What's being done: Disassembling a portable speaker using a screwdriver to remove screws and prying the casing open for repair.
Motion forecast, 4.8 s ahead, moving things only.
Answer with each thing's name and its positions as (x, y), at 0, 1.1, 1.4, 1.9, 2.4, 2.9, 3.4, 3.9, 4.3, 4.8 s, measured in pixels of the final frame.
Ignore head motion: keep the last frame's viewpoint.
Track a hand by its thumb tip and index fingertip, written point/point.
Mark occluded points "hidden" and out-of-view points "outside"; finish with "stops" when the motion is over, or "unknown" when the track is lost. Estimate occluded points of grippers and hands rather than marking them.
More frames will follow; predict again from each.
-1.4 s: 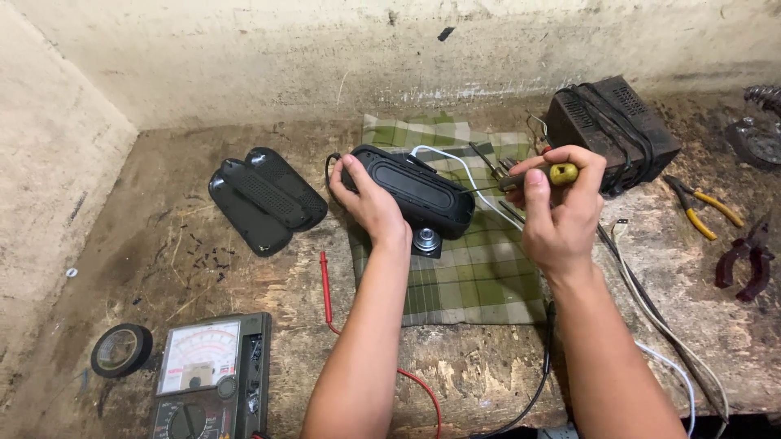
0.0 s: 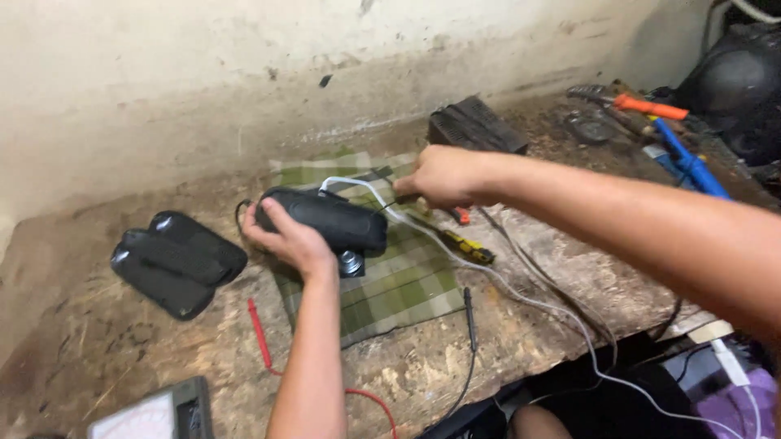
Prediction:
screwdriver with translucent yellow handle: (400, 200) (390, 209) (392, 205) (385, 204) (428, 168) (416, 157) (414, 150) (451, 174) hidden hidden
right hand: (404, 184)/(417, 196) (413, 205)/(414, 198) (419, 206)/(429, 197) (415, 201)/(425, 195) (395, 205)/(407, 194) (381, 200)/(391, 200) (389, 202)/(399, 198) (394, 197)/(386, 196) (375, 213)/(385, 212) (347, 198)/(359, 193)

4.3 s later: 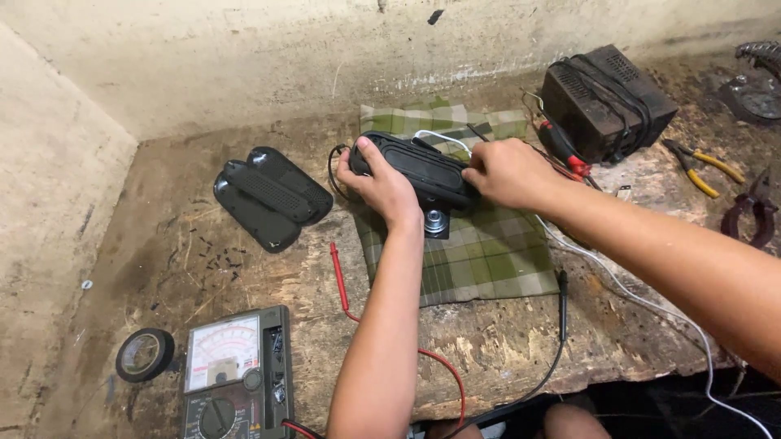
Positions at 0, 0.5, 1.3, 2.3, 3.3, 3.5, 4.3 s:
black portable speaker: (416, 173) (414, 175) (437, 173) (423, 166) stops
left hand: (362, 139)/(350, 151) (355, 146)/(346, 154) (340, 151)/(325, 157) (381, 132)/(355, 143) (387, 129)/(359, 141) (387, 131)/(359, 144) (375, 132)/(354, 149)
right hand: (468, 174)/(478, 174) (444, 152)/(457, 148) (254, 192)/(262, 186) (436, 134)/(446, 143) (442, 136)/(447, 143) (443, 137)/(447, 141) (437, 144)/(442, 149)

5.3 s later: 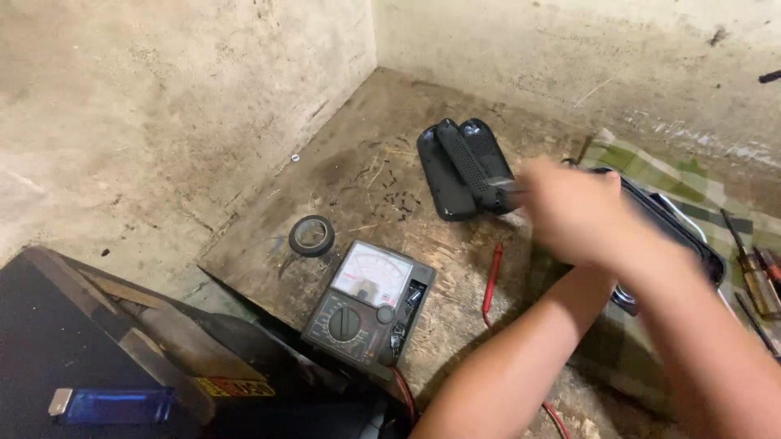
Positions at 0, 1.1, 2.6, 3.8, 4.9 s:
black portable speaker: (659, 235) (628, 226) (653, 228) (646, 233) (624, 219)
screwdriver with translucent yellow handle: (512, 187) hidden (519, 200) outside outside
left hand: (610, 177)/(570, 181) (603, 172)/(566, 177) (600, 173)/(564, 175) (605, 164)/(606, 168) (569, 167)/(544, 172)
right hand: (540, 186)/(545, 186) (680, 221)/(679, 222) (554, 201)/(565, 198) outside/(770, 282) outside

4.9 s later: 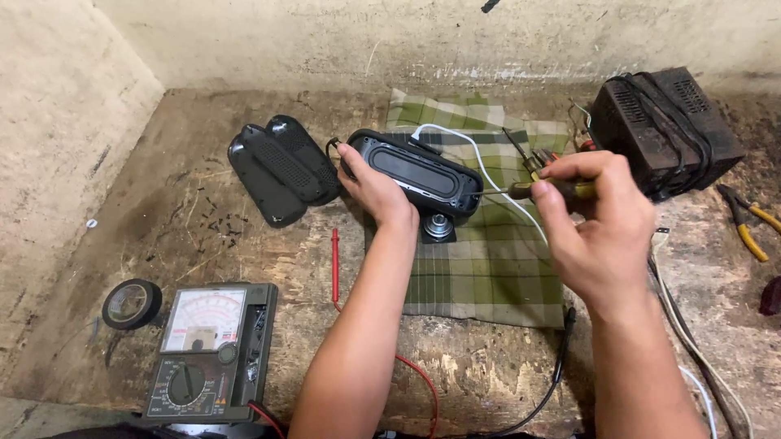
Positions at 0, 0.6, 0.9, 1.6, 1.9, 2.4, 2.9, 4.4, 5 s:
screwdriver with translucent yellow handle: (539, 190) (526, 194) (526, 194) (522, 222) (515, 220) (504, 216) (493, 213) hidden hidden
left hand: (338, 149)/(340, 156) (337, 148)/(340, 158) (337, 147)/(340, 157) (360, 148)/(351, 146) (348, 155)/(347, 156) (348, 157)/(346, 160) (341, 150)/(342, 162) stops
right hand: (544, 182)/(558, 171) (529, 186)/(541, 177) (531, 185)/(539, 176) (525, 228)/(540, 240) (516, 227)/(527, 238) (534, 221)/(550, 229) (516, 226)/(532, 224) (514, 221)/(523, 217) (503, 222)/(500, 216)

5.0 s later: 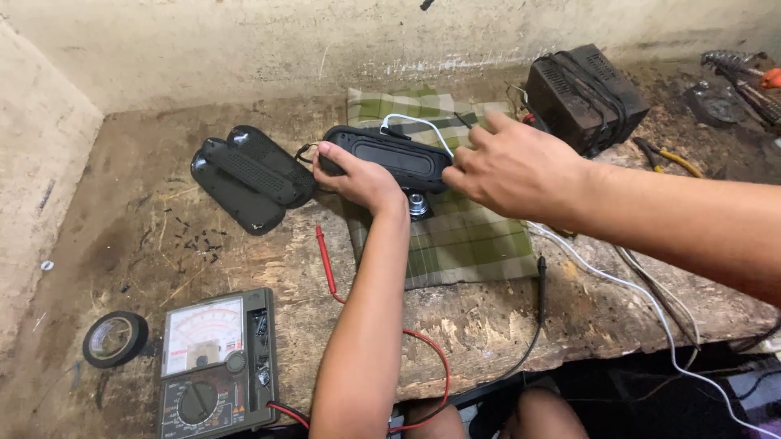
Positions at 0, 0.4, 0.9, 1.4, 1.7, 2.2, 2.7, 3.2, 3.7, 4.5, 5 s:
screwdriver with translucent yellow handle: hidden (529, 143) (514, 136) (513, 136) (506, 136) (523, 134) (559, 158) (412, 170) (288, 179) hidden hidden
left hand: (319, 139)/(316, 154) (319, 138)/(316, 153) (317, 140)/(313, 157) (318, 142)/(320, 152) (322, 139)/(321, 150) (321, 136)/(319, 150) (322, 135)/(318, 155) (325, 143)/(321, 156) (285, 172)/(297, 164) (320, 149)/(327, 155) (319, 153)/(330, 157)
right hand: (474, 178)/(470, 174) (479, 179)/(492, 180) (453, 178)/(462, 171) (452, 179)/(456, 172) (448, 177)/(448, 173) (457, 173)/(462, 177) (462, 165)/(467, 155) (446, 169)/(459, 166) (223, 236)/(237, 228) (440, 166)/(444, 164) (438, 166)/(446, 161)

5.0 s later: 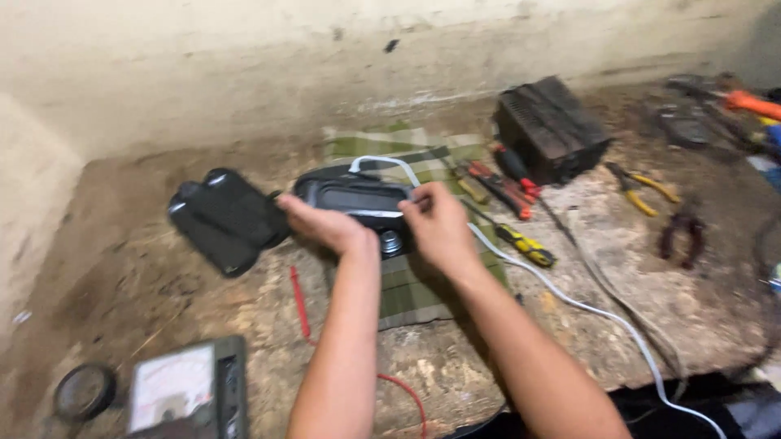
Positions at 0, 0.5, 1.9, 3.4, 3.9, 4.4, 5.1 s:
screwdriver with translucent yellow handle: hidden hidden hidden (497, 131) (496, 175) (503, 172) (506, 173)
thin black plastic speaker frame: (359, 200) (381, 188) (419, 149) stops
left hand: (283, 200)/(298, 200) (290, 197)/(294, 196) (311, 174)/(312, 163) (284, 185)/(301, 184) (287, 196)/(312, 193) stops
right hand: (403, 206)/(412, 200) (427, 181)/(434, 171) (370, 189)/(354, 175) (497, 133)/(502, 114) (493, 210)/(487, 200) (505, 212)/(507, 201) (473, 211)/(479, 200)

